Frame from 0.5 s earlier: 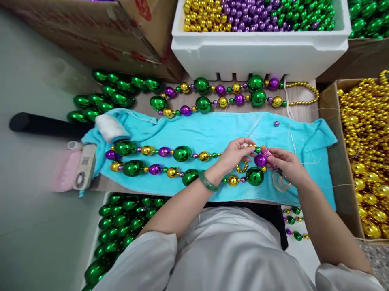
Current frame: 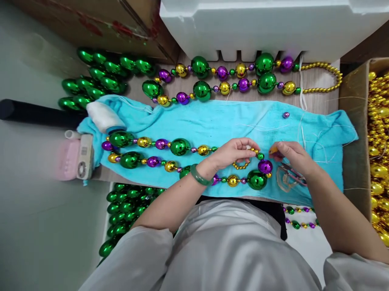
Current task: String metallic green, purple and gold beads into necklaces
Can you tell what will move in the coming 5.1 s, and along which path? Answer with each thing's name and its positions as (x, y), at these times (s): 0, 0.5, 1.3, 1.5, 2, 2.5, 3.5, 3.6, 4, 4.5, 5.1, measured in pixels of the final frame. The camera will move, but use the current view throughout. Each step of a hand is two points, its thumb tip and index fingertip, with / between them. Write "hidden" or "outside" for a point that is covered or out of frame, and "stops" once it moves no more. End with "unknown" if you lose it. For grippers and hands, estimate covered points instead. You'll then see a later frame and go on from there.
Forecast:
small pink and orange lighter: (275, 151) (271, 138) (271, 138) (259, 145) (260, 137) (263, 137) (260, 140) (259, 140) (259, 140) (260, 140) (278, 118)
left hand: (257, 155)/(259, 151) (258, 146)/(259, 144) (263, 148)/(260, 146) (253, 151)/(252, 149) (251, 146)/(252, 141) (251, 144)/(250, 136) (256, 152)/(250, 146) stops
right hand: (275, 144)/(271, 156) (263, 143)/(264, 146) (266, 133)/(271, 145) (252, 141)/(261, 152) (255, 133)/(259, 143) (251, 148)/(256, 147) (255, 135)/(262, 147) (255, 136)/(263, 146) (255, 136)/(264, 146) (255, 136)/(263, 145) (270, 124)/(270, 124)

